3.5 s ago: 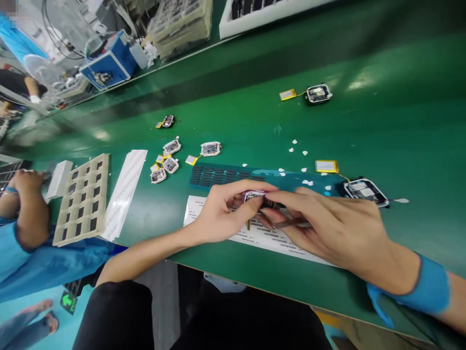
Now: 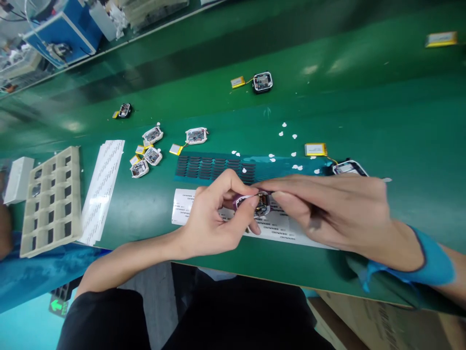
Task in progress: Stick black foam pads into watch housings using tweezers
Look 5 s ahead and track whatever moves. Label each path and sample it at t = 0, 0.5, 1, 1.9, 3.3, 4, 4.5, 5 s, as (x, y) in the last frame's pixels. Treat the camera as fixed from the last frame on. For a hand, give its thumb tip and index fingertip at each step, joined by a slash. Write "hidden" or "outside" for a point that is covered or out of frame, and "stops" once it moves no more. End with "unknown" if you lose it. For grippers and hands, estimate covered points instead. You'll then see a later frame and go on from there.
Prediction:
pink watch housing with battery: (254, 203) (263, 209) (265, 210) (256, 201) (262, 213) (245, 172) (248, 179) (248, 178)
metal tweezers: (315, 220) (352, 163) (314, 192) (345, 153) (309, 165) (305, 158) (303, 157) (301, 164)
left hand: (261, 201)/(250, 203) (279, 218)/(277, 204) (269, 211)/(276, 213) (264, 211)/(277, 200) (267, 214)/(270, 224) (245, 173)/(253, 167) (238, 182)/(252, 179) (239, 178)/(252, 177)
right hand: (273, 194)/(253, 192) (292, 160)/(279, 191) (282, 192)/(302, 224) (295, 164)/(296, 191) (269, 179)/(273, 200) (277, 161)/(272, 180) (277, 162)/(261, 171) (274, 166)/(255, 171)

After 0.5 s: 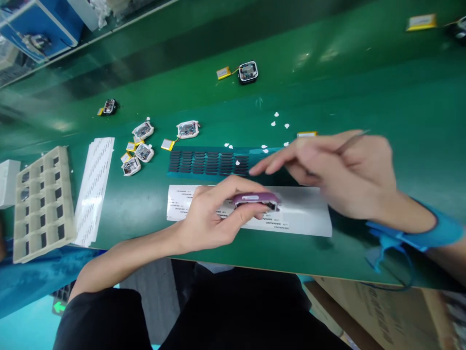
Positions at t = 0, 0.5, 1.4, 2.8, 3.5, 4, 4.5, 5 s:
pink watch housing with battery: (256, 200) (259, 201) (250, 194) (256, 205) (238, 164) (242, 171) (242, 170) (223, 153)
metal tweezers: (342, 149) (306, 181) (334, 137) (300, 153) (297, 147) (295, 146) (293, 153) (320, 137)
left hand: (271, 208)/(270, 195) (263, 203)/(270, 204) (258, 202)/(270, 191) (261, 206)/(264, 215) (237, 166)/(245, 158) (232, 175)/(246, 171) (232, 171)/(246, 169) (246, 186)/(254, 193)
right hand: (283, 149)/(272, 181) (274, 183)/(296, 213) (284, 152)/(287, 180) (260, 170)/(265, 191) (269, 151)/(265, 171) (269, 152)/(254, 162) (266, 157)/(247, 163) (286, 138)/(266, 129)

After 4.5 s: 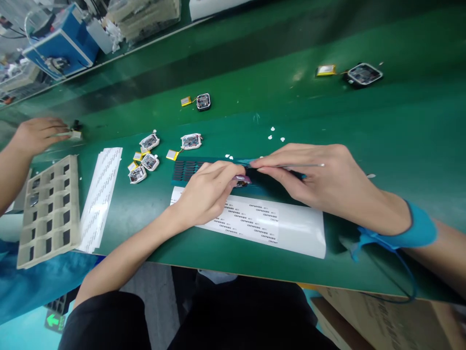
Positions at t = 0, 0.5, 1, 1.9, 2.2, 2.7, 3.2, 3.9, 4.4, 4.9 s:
pink watch housing with battery: (241, 180) (221, 165) (200, 150) (211, 170) (211, 165) (207, 164) (207, 161) (190, 140) (149, 133) (110, 125)
black watch housing with battery: (203, 101) (203, 101) (203, 101) (203, 101) (203, 101) (203, 101) (203, 101) (203, 101) (166, 110) (205, 127)
metal tweezers: (287, 165) (308, 152) (304, 191) (274, 226) (270, 215) (275, 216) (276, 213) (275, 214) (270, 211) (294, 218)
small black foam pad: hidden (251, 140) (244, 151) hidden hidden hidden hidden hidden hidden hidden
left hand: (232, 181)/(245, 179) (245, 195)/(253, 201) (204, 149)/(208, 149) (234, 170)/(204, 182) (232, 164)/(212, 167) (228, 162)/(208, 165) (224, 160)/(208, 165) (204, 136)/(187, 132) (163, 114)/(164, 108) (209, 122)/(196, 116)
right hand: (263, 169)/(246, 173) (280, 152)/(261, 145) (272, 173)/(252, 168) (260, 205)/(237, 205) (252, 200)/(237, 192) (255, 200)/(232, 189) (256, 194)/(233, 187) (255, 194)/(234, 187) (258, 198)/(236, 195) (290, 182)/(252, 187)

